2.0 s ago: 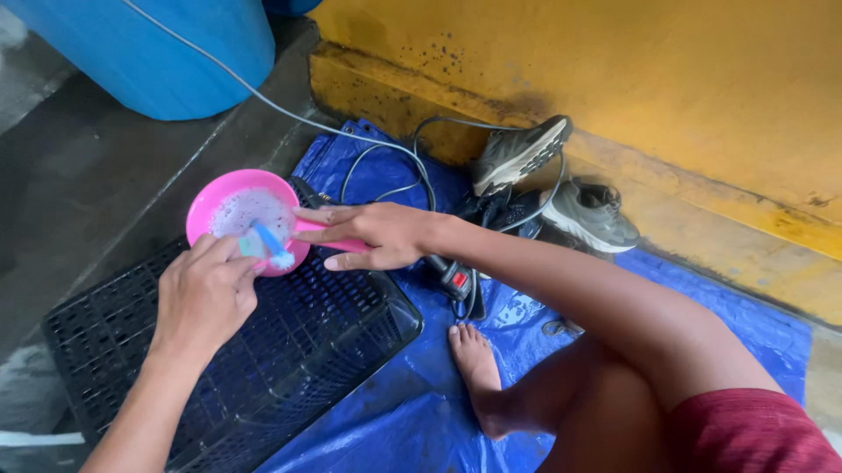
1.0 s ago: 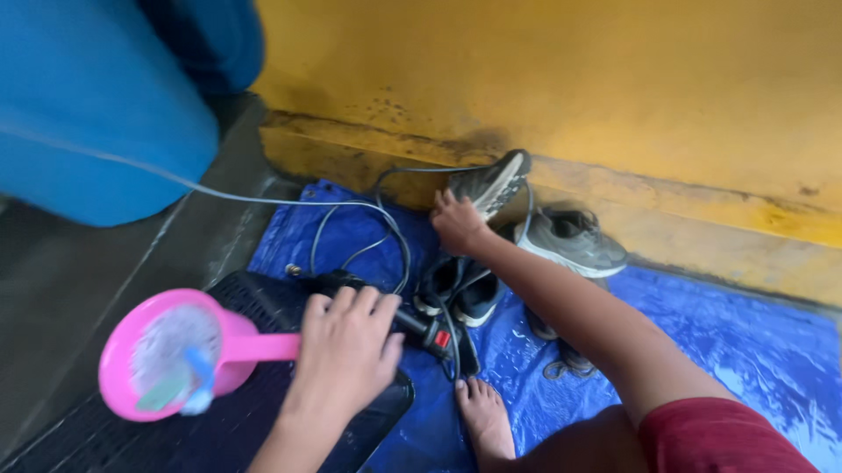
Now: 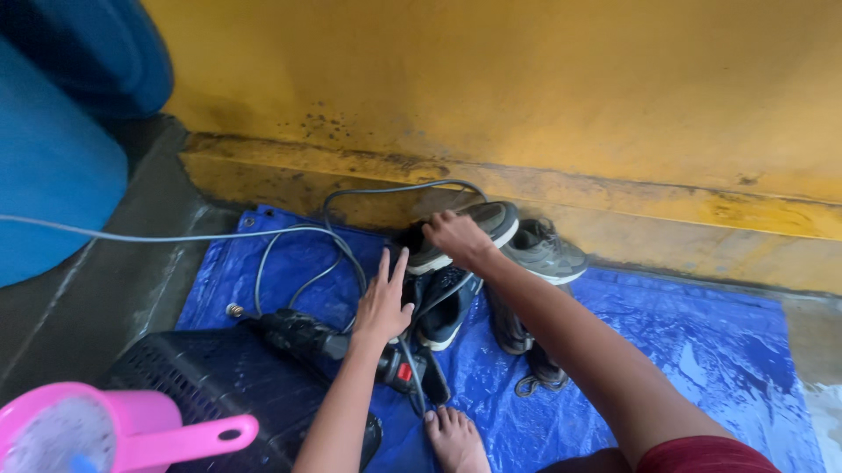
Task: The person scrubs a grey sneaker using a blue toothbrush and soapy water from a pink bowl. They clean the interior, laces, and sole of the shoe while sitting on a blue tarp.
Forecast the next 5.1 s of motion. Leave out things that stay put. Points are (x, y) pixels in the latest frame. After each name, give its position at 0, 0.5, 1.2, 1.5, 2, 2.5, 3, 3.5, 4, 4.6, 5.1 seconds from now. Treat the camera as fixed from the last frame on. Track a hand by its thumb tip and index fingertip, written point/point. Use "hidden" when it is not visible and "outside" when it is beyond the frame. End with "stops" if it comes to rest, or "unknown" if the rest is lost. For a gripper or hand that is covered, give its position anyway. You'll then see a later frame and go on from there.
grey sneaker with white sole: (460, 238) (437, 267) outside outside outside outside outside outside outside outside outside
left hand: (410, 305)/(405, 251) (420, 315)/(408, 293) outside outside outside outside outside outside outside outside outside
right hand: (451, 251)/(432, 232) (437, 278)/(427, 262) outside outside outside outside outside outside outside outside outside

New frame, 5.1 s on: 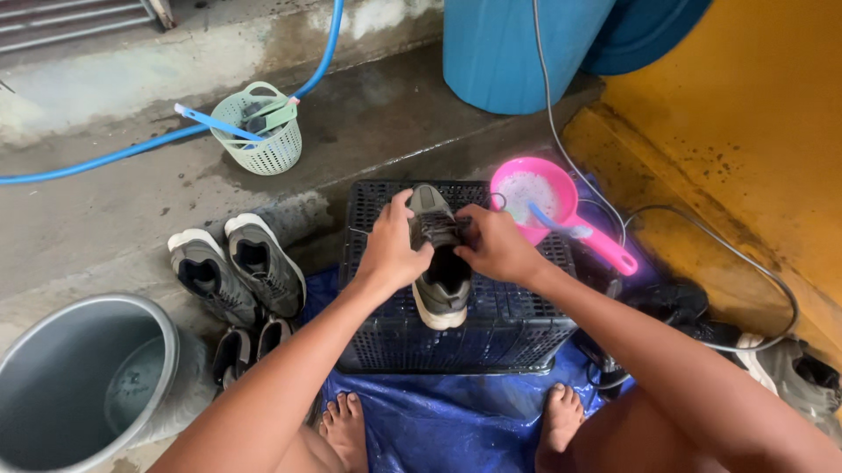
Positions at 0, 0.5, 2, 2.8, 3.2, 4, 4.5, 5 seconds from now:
left hand: (423, 243)/(407, 193) (424, 247)/(413, 227) (437, 224)/(429, 220) (437, 232)/(442, 233) (450, 243)/(451, 237) (443, 248)/(454, 233) (444, 243)/(455, 218) (465, 243)/(463, 256)
right hand: (458, 253)/(454, 219) (463, 249)/(463, 212) (425, 278)/(443, 258) (525, 218)/(546, 197) (535, 223)/(539, 220) (508, 219)/(512, 217) (502, 208)/(513, 224) (516, 178)/(508, 200)

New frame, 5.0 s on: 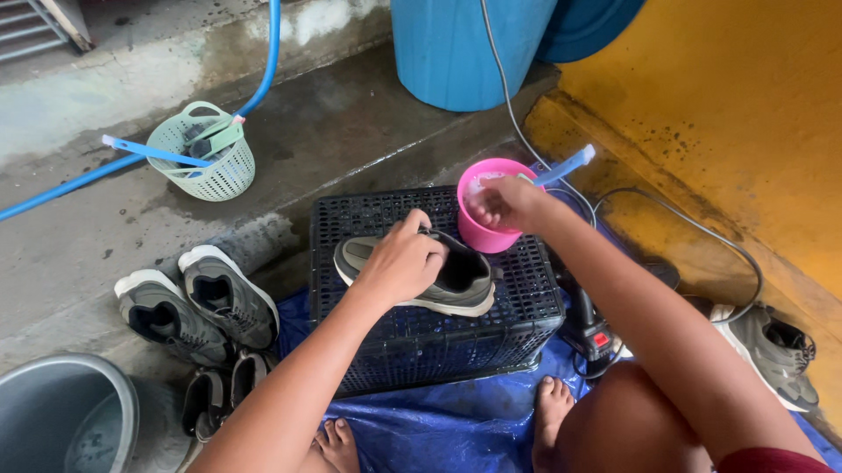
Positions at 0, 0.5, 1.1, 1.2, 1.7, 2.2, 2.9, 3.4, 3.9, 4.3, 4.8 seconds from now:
long blue toothbrush: (555, 172) (555, 172) (555, 172) (555, 172) (555, 172) (555, 172) (555, 172) (555, 172) (528, 207) (530, 182) (498, 230)
left hand: (434, 257)/(434, 271) (442, 260)/(441, 246) (444, 262)/(447, 247) (444, 261)/(449, 243) (441, 262)/(452, 237) (442, 260)/(453, 238) (442, 260)/(452, 239) (442, 261)/(450, 241) (443, 264)/(437, 242) (421, 289)/(426, 246) (421, 286)/(426, 237)
right hand: (480, 179)/(475, 203) (468, 190)/(474, 198) (443, 212)/(438, 235) (458, 202)/(443, 225) (485, 169)/(470, 194) (471, 197)/(492, 205) (469, 194)/(469, 203) (442, 201)/(439, 220) (529, 207)/(538, 196) (551, 187)/(552, 173) (544, 222)/(529, 212)

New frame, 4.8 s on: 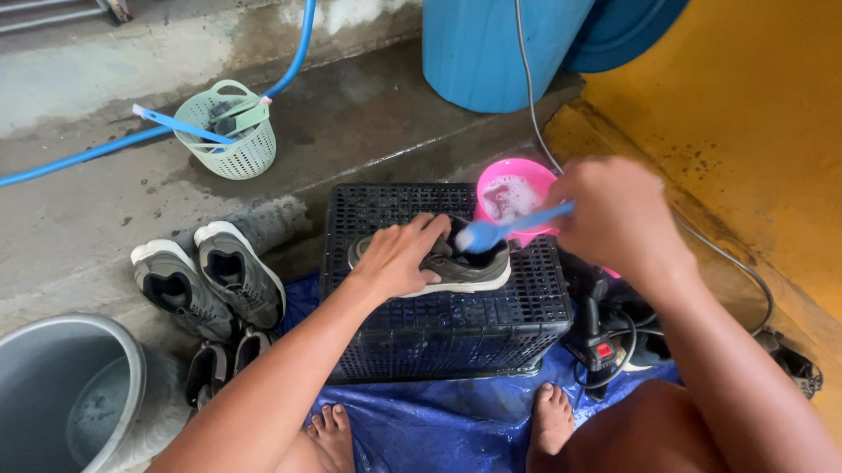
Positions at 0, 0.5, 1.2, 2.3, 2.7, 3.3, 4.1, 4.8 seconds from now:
long blue toothbrush: (529, 221) (501, 246) (484, 242) (457, 256) (457, 261) (471, 251) (468, 246) (450, 257)
left hand: (435, 278)/(444, 230) (428, 298)/(427, 207) (413, 300)/(412, 242) (426, 304)/(416, 234) stops
right hand: (565, 224)/(550, 213) (519, 259)/(516, 235) (503, 237)/(490, 227) (461, 246)/(457, 238) (461, 254)/(460, 246) (506, 226)/(511, 225) (509, 231)/(513, 229) (463, 248)/(471, 253)

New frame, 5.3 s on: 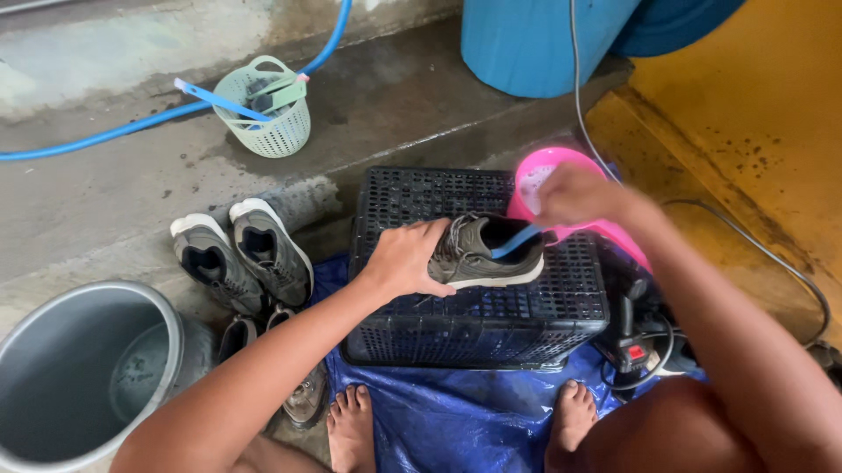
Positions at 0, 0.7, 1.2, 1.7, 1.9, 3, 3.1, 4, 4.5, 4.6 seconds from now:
long blue toothbrush: (520, 239) (491, 240) (514, 235) (514, 234) (487, 238) (489, 239) (489, 239) (502, 239) (524, 228) (492, 242)
left hand: (450, 294)/(448, 224) (448, 294)/(446, 224) (449, 295)/(445, 224) (449, 293)/(445, 223) (448, 295)/(443, 222) (451, 297)/(443, 222) (447, 296)/(444, 222) (432, 308)/(440, 226) stops
right hand: (543, 216)/(545, 220) (501, 241)/(502, 238) (544, 217)/(550, 220) (537, 218)/(545, 210) (487, 241)/(491, 241) (476, 247)/(483, 250) (493, 235)/(496, 233) (521, 233)/(519, 231) (544, 210)/(543, 200) (498, 244)/(491, 232)

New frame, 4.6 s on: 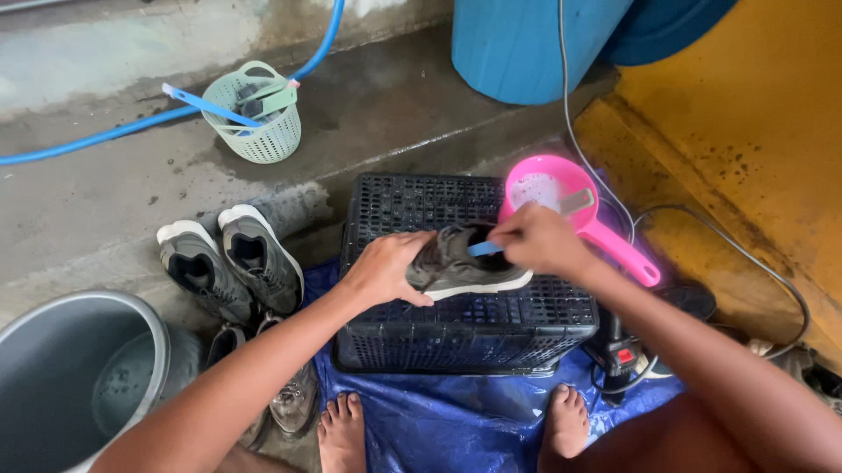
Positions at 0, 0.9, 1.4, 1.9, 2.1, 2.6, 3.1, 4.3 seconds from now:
long blue toothbrush: (485, 248) (488, 245) (504, 239) (524, 234) (482, 250) (498, 242) (531, 244) (519, 238)
right hand: (492, 250)/(485, 238) (498, 247)/(490, 241) (531, 237)/(520, 221) (565, 222)/(559, 218) (495, 259)/(490, 257) (527, 243)/(517, 235) (563, 232)/(552, 236) (548, 222)/(550, 221)

